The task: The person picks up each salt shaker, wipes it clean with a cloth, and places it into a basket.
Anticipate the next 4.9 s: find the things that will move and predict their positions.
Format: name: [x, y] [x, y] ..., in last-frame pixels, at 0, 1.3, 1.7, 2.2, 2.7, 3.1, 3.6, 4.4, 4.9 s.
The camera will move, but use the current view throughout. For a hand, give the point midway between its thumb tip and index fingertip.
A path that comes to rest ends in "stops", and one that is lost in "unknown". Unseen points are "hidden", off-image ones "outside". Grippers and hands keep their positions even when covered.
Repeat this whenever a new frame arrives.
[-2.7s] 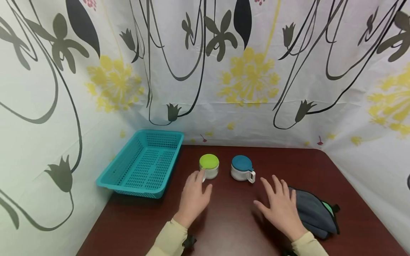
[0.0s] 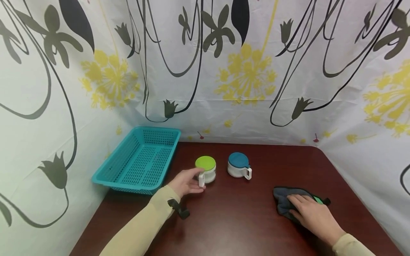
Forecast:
white salt shaker with green lid: [206, 169] [210, 180] [220, 183] [214, 186] [213, 185] [214, 185] [218, 185] [213, 185] [218, 182]
dark gray cloth: [295, 201] [268, 181] [252, 177] [226, 183] [225, 185] [226, 185] [233, 187] [225, 183] [234, 183]
left hand: [206, 172] [211, 183] [218, 185] [220, 183] [222, 186] stops
right hand: [291, 206] [276, 180] [261, 174] [232, 187] [227, 193] [230, 191] [237, 183] [225, 189] [238, 179]

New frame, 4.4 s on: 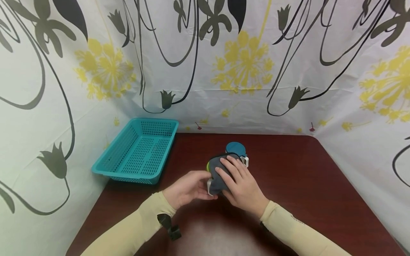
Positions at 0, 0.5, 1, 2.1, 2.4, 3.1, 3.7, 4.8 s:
dark gray cloth: [222, 171] [230, 172] [230, 173] [228, 176] [226, 171] [220, 166] [231, 160] [231, 165]
left hand: [220, 176] [219, 175] [219, 177] [216, 178] [211, 172] [210, 166] [209, 169] [208, 168]
right hand: [222, 177] [235, 168] [235, 169] [233, 170] [231, 170] [227, 172] [238, 159] [236, 168]

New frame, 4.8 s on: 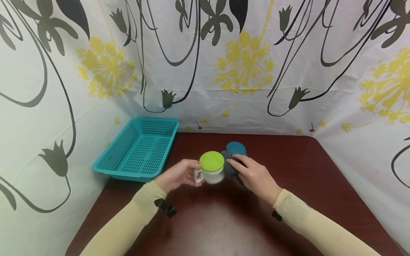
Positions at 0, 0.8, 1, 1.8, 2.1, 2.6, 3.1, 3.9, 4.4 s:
white salt shaker with green lid: [212, 167] [216, 172] [212, 169] [217, 176] [223, 185] [223, 180] [221, 180] [230, 193] [225, 190]
dark gray cloth: [231, 165] [232, 160] [230, 164] [231, 165] [226, 162] [233, 166] [235, 166] [221, 169] [230, 168]
left hand: [208, 168] [211, 173] [209, 171] [214, 179] [218, 186] [216, 182] [214, 179] [223, 188] [218, 185]
right hand: [236, 167] [237, 162] [237, 166] [236, 164] [231, 164] [234, 167] [243, 171] [229, 174] [234, 170]

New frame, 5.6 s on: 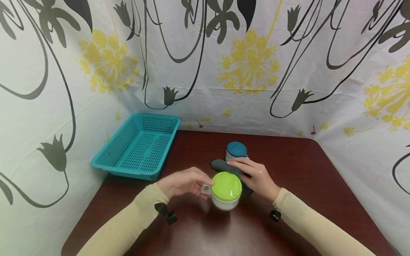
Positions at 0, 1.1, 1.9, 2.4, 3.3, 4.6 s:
white salt shaker with green lid: [226, 191] [230, 185] [219, 174] [211, 183] [218, 176] [217, 177]
dark gray cloth: [231, 169] [235, 166] [236, 178] [226, 178] [233, 176] [230, 175]
left hand: [218, 186] [222, 180] [217, 174] [218, 181] stops
right hand: [236, 169] [240, 169] [241, 175] [227, 180] [238, 169] [234, 173]

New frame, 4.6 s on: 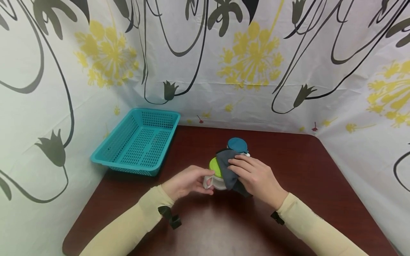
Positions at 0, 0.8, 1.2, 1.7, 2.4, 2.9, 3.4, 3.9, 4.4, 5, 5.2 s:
white salt shaker with green lid: [217, 174] [216, 174] [211, 184] [218, 182] [224, 180] [217, 186] [210, 183] [220, 190] [219, 189] [214, 163] [210, 159]
dark gray cloth: [231, 172] [230, 174] [225, 177] [230, 178] [235, 173] [225, 174] [223, 176] [225, 177] [225, 176] [234, 170] [243, 169]
left hand: [219, 177] [218, 178] [221, 182] [219, 184] [220, 185] [218, 182] [213, 180] [215, 188] [215, 186] [208, 168] [203, 164]
right hand: [235, 170] [234, 172] [226, 174] [230, 170] [236, 166] [229, 175] [227, 181] [224, 168] [225, 169] [240, 167] [250, 159]

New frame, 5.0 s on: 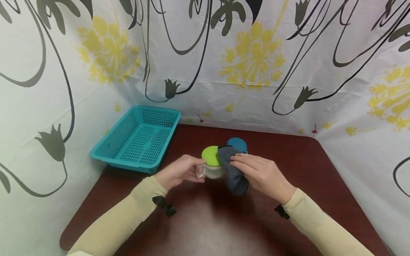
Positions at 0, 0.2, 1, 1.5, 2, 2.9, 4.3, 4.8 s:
white salt shaker with green lid: [213, 161] [210, 158] [165, 118] [151, 115] [145, 118] [143, 125] stops
dark gray cloth: [234, 170] [242, 169] [267, 163] [269, 161] [272, 161] [268, 166] [280, 172] [283, 176]
left hand: [207, 167] [202, 163] [162, 120] [150, 116] [145, 118] unknown
right hand: [239, 167] [250, 159] [276, 150] [278, 149] [282, 149] [277, 154] [290, 160] [293, 164]

